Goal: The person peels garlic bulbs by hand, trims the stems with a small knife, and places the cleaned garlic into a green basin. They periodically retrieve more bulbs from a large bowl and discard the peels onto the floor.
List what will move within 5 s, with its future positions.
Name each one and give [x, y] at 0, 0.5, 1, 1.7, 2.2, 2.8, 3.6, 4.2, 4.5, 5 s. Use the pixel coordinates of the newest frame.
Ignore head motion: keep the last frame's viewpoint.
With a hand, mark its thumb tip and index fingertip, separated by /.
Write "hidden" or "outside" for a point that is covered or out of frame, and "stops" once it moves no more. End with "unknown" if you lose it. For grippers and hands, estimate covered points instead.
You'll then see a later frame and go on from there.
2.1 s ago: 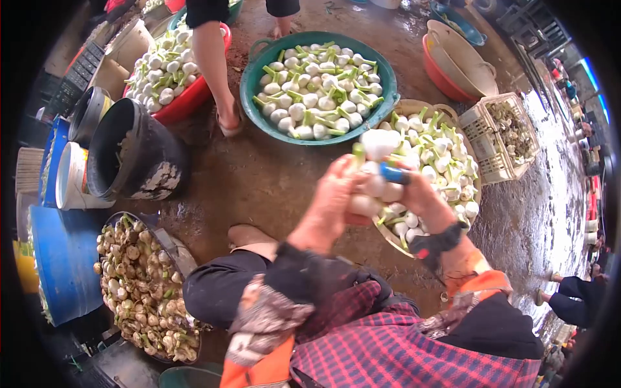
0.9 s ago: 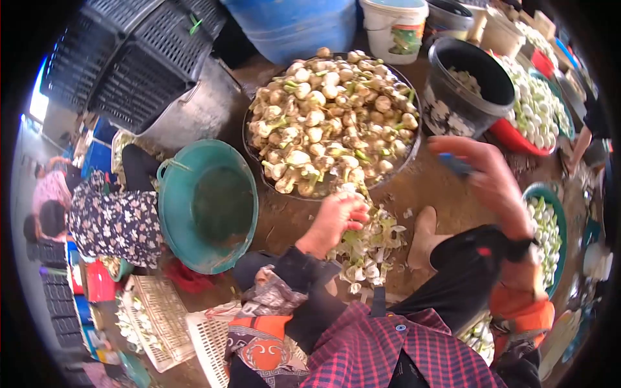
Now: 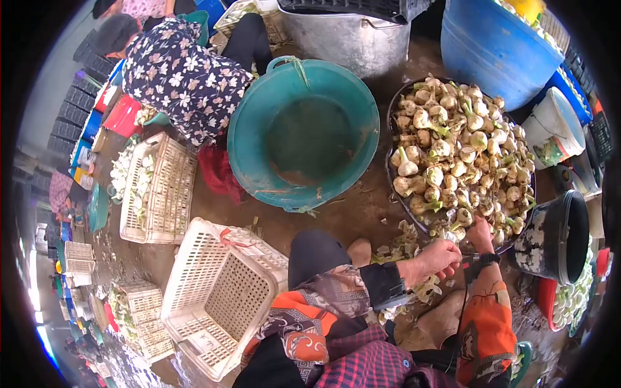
small blue-handled knife: [512, 266] [492, 242] [481, 258] [489, 268] [477, 268] [463, 267] [488, 295] [486, 289] [457, 285] [442, 300]
garlic bulb with green stem: hidden [472, 230] [465, 243] [469, 254] [478, 247] [455, 240] [466, 266] [484, 252] [458, 256] [453, 240]
left hand: [459, 256]/[458, 259] [470, 257]/[473, 213] [465, 256]/[474, 232] [479, 242]/[483, 264] [478, 260]/[470, 244] [465, 231]/[467, 237] [471, 226]/[493, 238] [467, 225]/[467, 244] [465, 229]/[474, 242] [462, 223]/[475, 242]
right hand: [471, 229]/[471, 222] [492, 235]/[499, 220] [484, 251]/[486, 237] [488, 268]/[488, 259] [473, 261]/[477, 248] [463, 276]/[470, 255] [503, 299]/[487, 272] [485, 282]/[487, 272] [460, 280]/[469, 271] [446, 293]/[455, 280]

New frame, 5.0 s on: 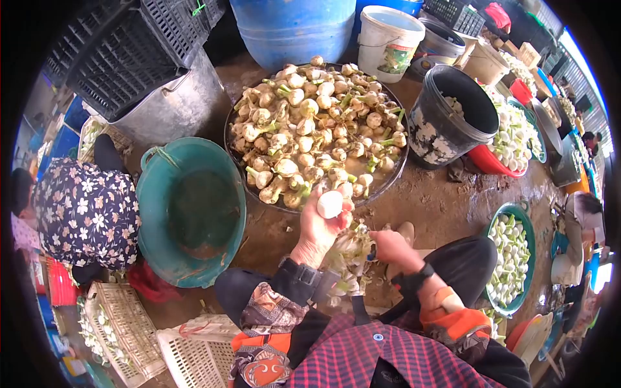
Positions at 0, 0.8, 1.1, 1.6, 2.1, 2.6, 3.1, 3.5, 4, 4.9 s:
small blue-handled knife: [373, 251] [364, 191] [360, 168] [338, 174] [350, 179] [354, 198] [367, 202] [367, 203] [369, 205] [378, 212]
garlic bulb with green stem: [330, 204] [320, 188] stops
garlic bulb with green stem: hidden hidden hidden [338, 181] [335, 178] [341, 203] [347, 204] [348, 206] [348, 212] [359, 214]
left hand: [315, 187]/[343, 191] [312, 195]/[313, 198] [328, 192]/[327, 187] [330, 197]/[331, 194] [350, 202]/[326, 176] [353, 213]/[341, 187] [361, 215]/[347, 180] [361, 217]/[356, 185] [333, 198]/[357, 205] [366, 218]/[361, 206]
right hand: [371, 244]/[369, 228] [347, 181]/[333, 174] [357, 168]/[355, 165] [340, 173]/[341, 168] [351, 181]/[347, 171] [351, 193]/[347, 186] [360, 196]/[354, 186] [359, 193]/[353, 183] [371, 211]/[362, 202] [378, 209]/[373, 201]

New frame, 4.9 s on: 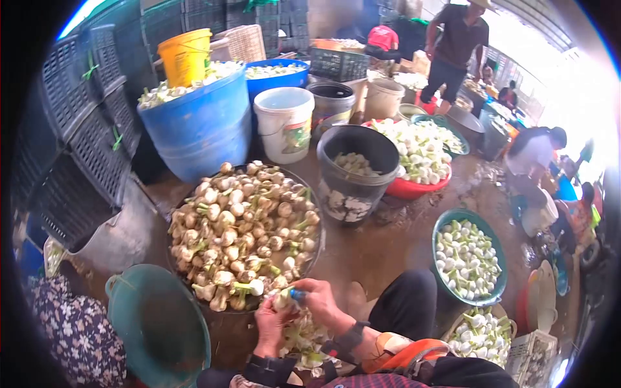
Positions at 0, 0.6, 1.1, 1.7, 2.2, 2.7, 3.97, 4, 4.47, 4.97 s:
small blue-handled knife: [297, 295] [313, 301] [314, 300] [315, 298] [305, 255] [292, 248] [297, 292] [302, 290] [280, 294] [297, 292]
garlic bulb with green stem: [283, 302] [272, 293] [280, 299] [289, 301] [277, 282] [269, 277] stops
garlic bulb with green stem: hidden hidden hidden hidden hidden [285, 255] [277, 288] [274, 286] [284, 288] [290, 291]
left hand: [291, 302]/[286, 293] [265, 301]/[265, 281] [269, 301]/[273, 285] [289, 309]/[267, 282] [264, 285]/[274, 281] [287, 293]/[257, 275] [264, 296]/[265, 283] [262, 297]/[263, 283] [286, 298]/[271, 282] [289, 300]/[274, 285]
right hand: [296, 293]/[290, 288] [317, 297]/[306, 288] [287, 311]/[286, 296] [313, 305]/[315, 302] [310, 259]/[300, 251] [295, 251]/[283, 247] [296, 292]/[290, 281] [301, 292]/[294, 280] [276, 292]/[275, 273] [289, 290]/[286, 283]

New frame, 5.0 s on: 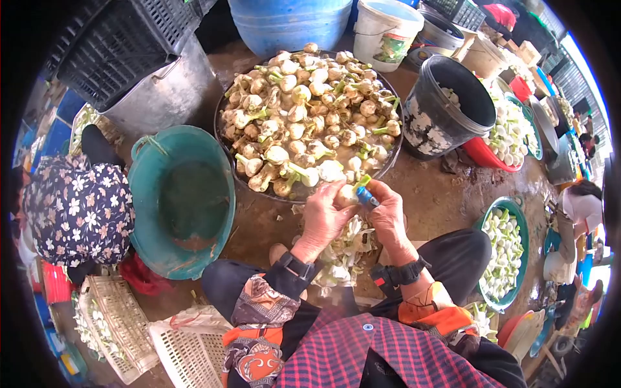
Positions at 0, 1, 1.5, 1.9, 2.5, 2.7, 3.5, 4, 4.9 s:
small blue-handled knife: [368, 198] [355, 206] [348, 210] [365, 174] [383, 135] [388, 123] [353, 187] [350, 200] [376, 216]
garlic bulb with green stem: [347, 195] [358, 174] [349, 201] [348, 200] [327, 156] [327, 156] [327, 156] [327, 156] hidden
garlic bulb with green stem: hidden hidden hidden hidden hidden [382, 139] [334, 193] [332, 195] [310, 197]
left hand: [355, 204]/[345, 181] [332, 199]/[342, 176] [341, 205]/[349, 191] [348, 216]/[335, 171] [324, 182]/[332, 183] [335, 184]/[331, 175] [343, 204]/[337, 177] [321, 179]/[330, 178] [285, 174]/[312, 158]
right hand: [361, 192]/[359, 184] [357, 207]/[352, 203] [353, 214]/[341, 193] [370, 210]/[367, 206] [381, 136]/[376, 130] [384, 129]/[380, 123] [352, 182]/[343, 167] [354, 192]/[346, 181] [377, 210]/[373, 205]

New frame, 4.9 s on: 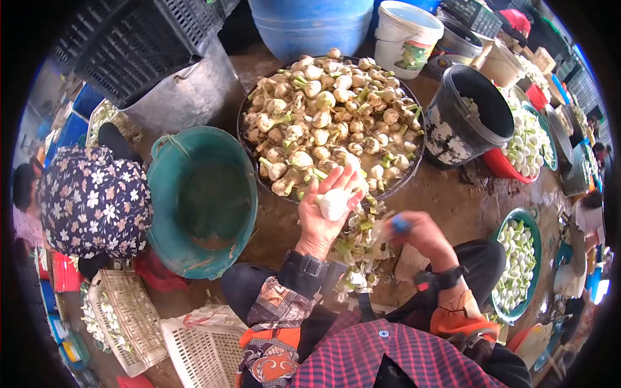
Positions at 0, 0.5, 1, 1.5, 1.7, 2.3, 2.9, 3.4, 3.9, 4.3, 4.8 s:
small blue-handled knife: [399, 225] [366, 208] [368, 201] [406, 170] [407, 133] [385, 171] [387, 200] [388, 201] [407, 205] [366, 220] [442, 231]
garlic bulb with green stem: [334, 204] [343, 195] [347, 204] [330, 166] [340, 159] stops
garlic bulb with green stem: hidden hidden hidden hidden hidden [364, 172] [365, 196] [367, 198] [361, 209] [356, 205] [337, 191]
left hand: [313, 181]/[340, 167] [340, 182]/[349, 187] [348, 194]/[353, 176] [318, 170]/[334, 170] [330, 182]/[343, 182] [371, 194]/[350, 166] [372, 208]/[364, 184] [345, 184]/[360, 195] [347, 188]/[368, 191] [363, 198]/[367, 186] [317, 177]/[347, 161]
right hand: [400, 220]/[396, 214] [361, 207]/[359, 185] [370, 210]/[372, 202] [409, 168]/[407, 159] [406, 136]/[409, 133] [394, 162]/[377, 154] [384, 197]/[379, 185] [383, 204]/[388, 194] [408, 207]/[401, 202] [374, 226]/[372, 216] [437, 226]/[420, 220]

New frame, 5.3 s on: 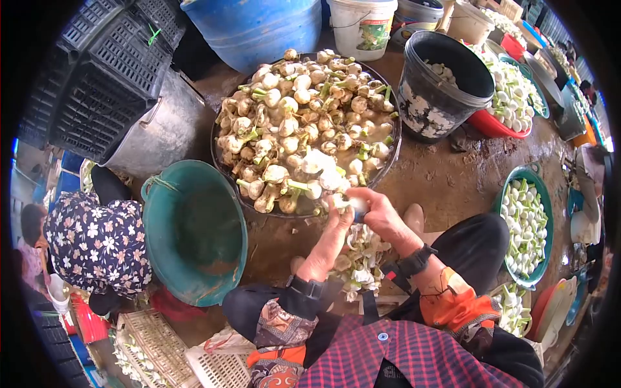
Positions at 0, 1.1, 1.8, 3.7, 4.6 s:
small blue-handled knife: [357, 213] [348, 192] [362, 204] [368, 229] [372, 214]
garlic bulb with green stem: [347, 205] [348, 166] stops
garlic bulb with green stem: hidden [335, 205] [340, 204] [331, 211] [346, 217]
left hand: [341, 206]/[342, 204] [348, 208]/[327, 185] [348, 221]/[336, 188] [311, 208]/[338, 198] [335, 215]/[353, 206]
right hand: [351, 212]/[350, 188] [343, 185]/[343, 175] [353, 200]/[347, 184] [371, 221]/[370, 213] [363, 209]/[357, 195]

